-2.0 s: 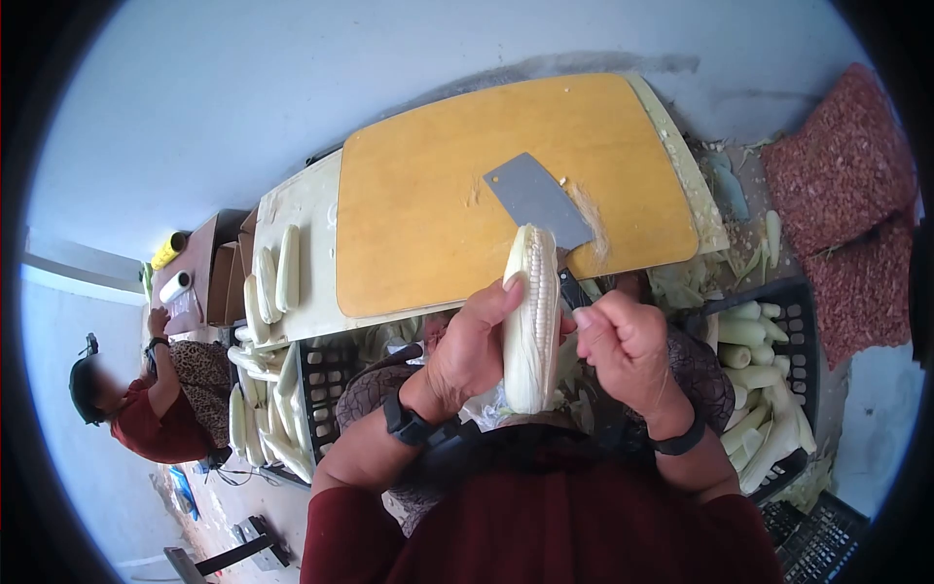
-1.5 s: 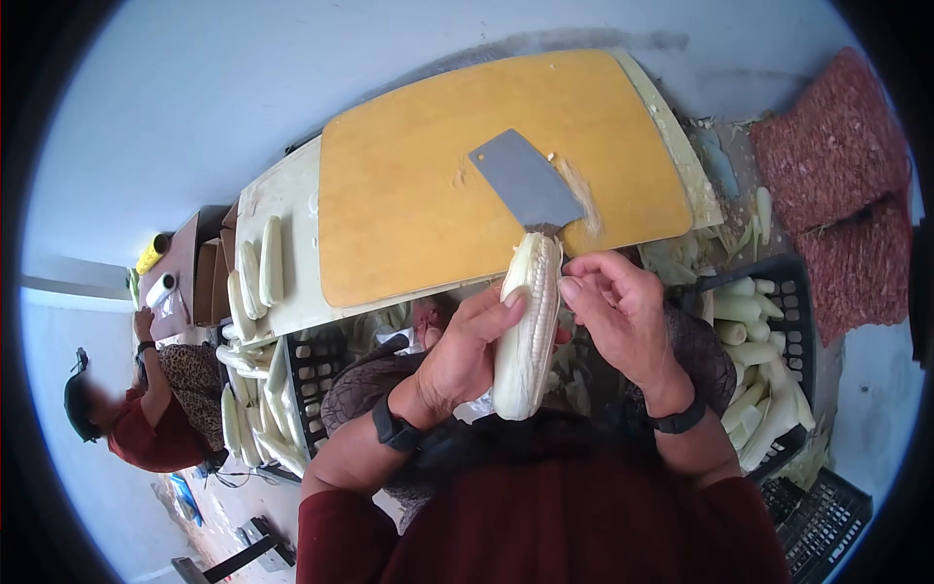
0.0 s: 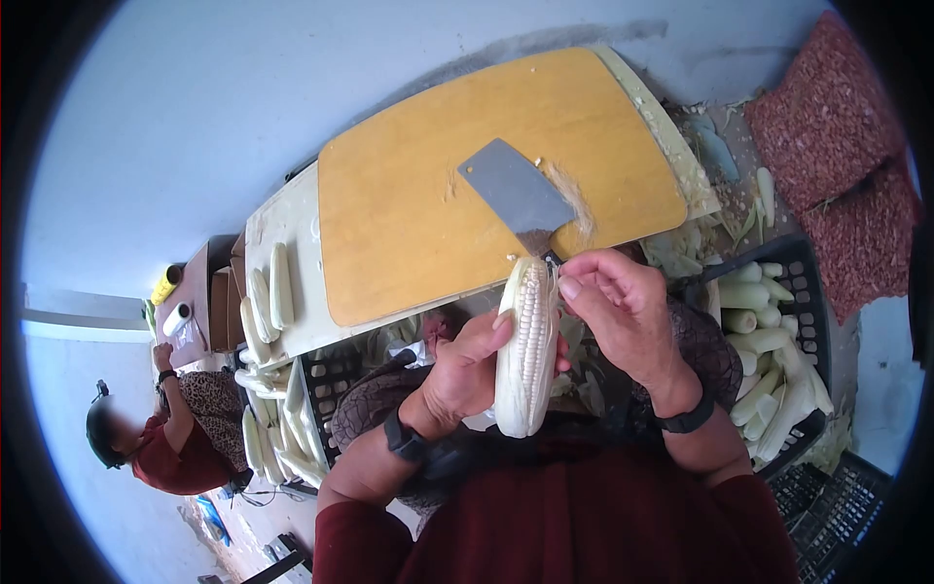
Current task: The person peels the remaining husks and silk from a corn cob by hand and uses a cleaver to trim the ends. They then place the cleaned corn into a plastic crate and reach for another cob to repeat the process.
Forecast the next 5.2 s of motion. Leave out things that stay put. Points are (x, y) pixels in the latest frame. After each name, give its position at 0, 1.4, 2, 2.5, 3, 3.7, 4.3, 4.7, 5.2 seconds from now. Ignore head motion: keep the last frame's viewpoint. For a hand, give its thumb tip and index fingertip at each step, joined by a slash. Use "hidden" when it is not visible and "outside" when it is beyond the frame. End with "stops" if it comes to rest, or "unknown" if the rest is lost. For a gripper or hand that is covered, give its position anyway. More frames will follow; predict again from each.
pale corn cob in husk: (527, 346) (526, 349) (526, 344) (525, 336) (526, 334) (531, 335) (525, 335) (492, 283) (512, 284)
left hand: (501, 316)/(556, 312) (516, 309)/(550, 314) (512, 303)/(547, 309) (517, 309)/(538, 295) (524, 310)/(537, 294) (542, 320)/(539, 298) (510, 306)/(536, 289) (448, 260)/(495, 247) (418, 243)/(533, 225)
right hand: (566, 282)/(567, 281) (555, 314)/(549, 299) (566, 315)/(565, 310) (554, 312)/(558, 308) (550, 314)/(560, 314) (561, 315)/(566, 318) (553, 316)/(567, 302) (514, 352)/(538, 292) (566, 333)/(520, 327)

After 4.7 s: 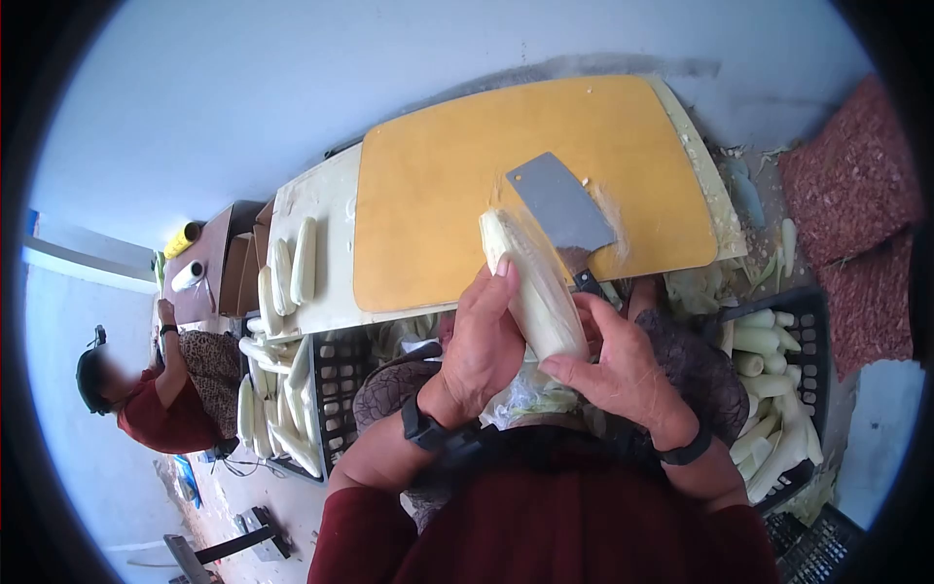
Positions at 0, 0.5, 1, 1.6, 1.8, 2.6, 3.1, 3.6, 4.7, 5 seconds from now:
pale corn cob in husk: (536, 291) (560, 294) (541, 291) (554, 302) (562, 284) (570, 345) (575, 354) (574, 354) (562, 356) (567, 359)
left hand: (502, 261)/(542, 256) (478, 240)/(586, 242) (497, 241)/(547, 240) (522, 246)/(562, 245) (509, 242)/(555, 241) (572, 299)/(594, 304) (573, 303)/(597, 320) (565, 299)/(591, 313) (600, 357)/(598, 319) (599, 365)/(592, 324)
right hand: (547, 360)/(574, 306) (606, 347)/(558, 337) (557, 363)/(565, 317) (552, 363)/(566, 319) (558, 348)/(585, 304) (584, 321)/(611, 326) (613, 303)/(619, 329) (630, 288)/(629, 273) (602, 321)/(602, 312) (615, 313)/(619, 306)

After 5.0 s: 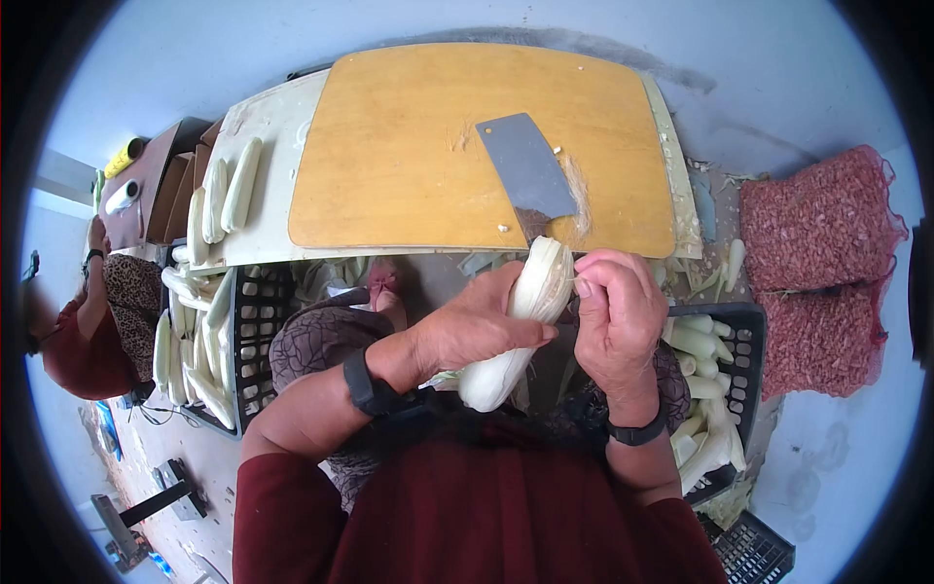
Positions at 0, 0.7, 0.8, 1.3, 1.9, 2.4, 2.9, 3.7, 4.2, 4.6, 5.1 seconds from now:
pale corn cob in husk: (520, 324) (513, 308) (513, 312) (520, 310) (523, 321) (505, 239) (524, 216) (516, 239) (534, 247) (513, 259) (558, 246)
left hand: (556, 335)/(549, 292) (534, 295)/(547, 259) (538, 291)/(549, 264) (538, 271)/(550, 261) (541, 268)/(560, 277) (475, 169)/(517, 182) (417, 137)/(538, 146) (467, 153)/(528, 184) (506, 174)/(551, 203) (475, 134)/(504, 176) (360, 117)/(421, 135)
right hand: (582, 283)/(590, 276) (552, 291)/(572, 275) (545, 296)/(565, 283) (604, 275)/(604, 286) (576, 283)/(594, 300) (510, 333)/(518, 281) (596, 271)/(513, 273) (517, 299)/(527, 257) (582, 283)/(531, 277) (562, 299)/(517, 288) (625, 286)/(546, 286)

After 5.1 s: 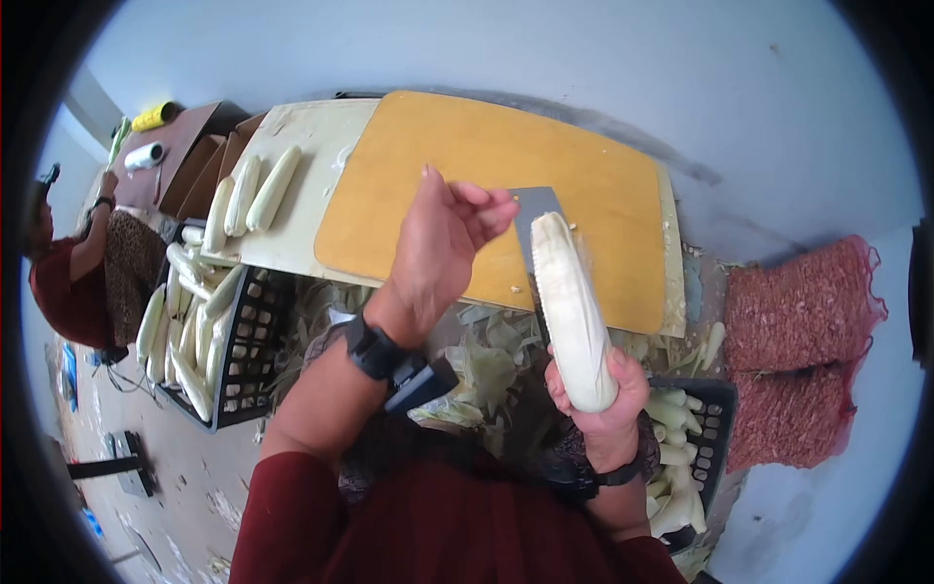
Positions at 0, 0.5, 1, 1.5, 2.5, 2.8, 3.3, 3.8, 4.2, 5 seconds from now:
pale corn cob in husk: (571, 312) (564, 307) (577, 301) (556, 301) (589, 361) (588, 364) (584, 377) (594, 369) stops
left hand: (424, 165)/(475, 196) (571, 290)/(592, 317) (550, 277)/(554, 268) (558, 307)/(560, 281) (578, 361)/(588, 374) (580, 378)/(583, 369) (579, 375)/(578, 368) (577, 419)/(575, 354) (572, 419)/(576, 345) (578, 411)/(579, 359)
right hand: (621, 352)/(554, 345) (610, 338)/(548, 346) (575, 340)/(561, 323) (571, 337)/(589, 316) (636, 343)/(595, 311) (646, 335)/(612, 301) (646, 317)/(619, 328) (668, 318)/(629, 330) stops

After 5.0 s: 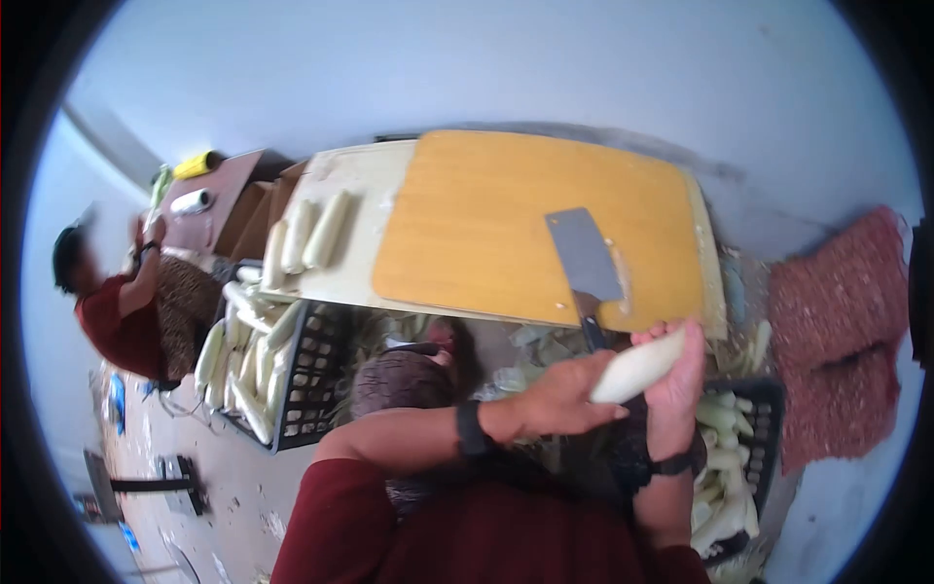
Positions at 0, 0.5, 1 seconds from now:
pale corn cob in husk: (638, 368) (612, 347) (613, 335)
left hand: (622, 413)/(621, 365) (602, 354)/(614, 342) (594, 343)/(617, 344)
right hand: (697, 316)/(672, 329) (718, 315)/(686, 315) (665, 328)/(638, 309)

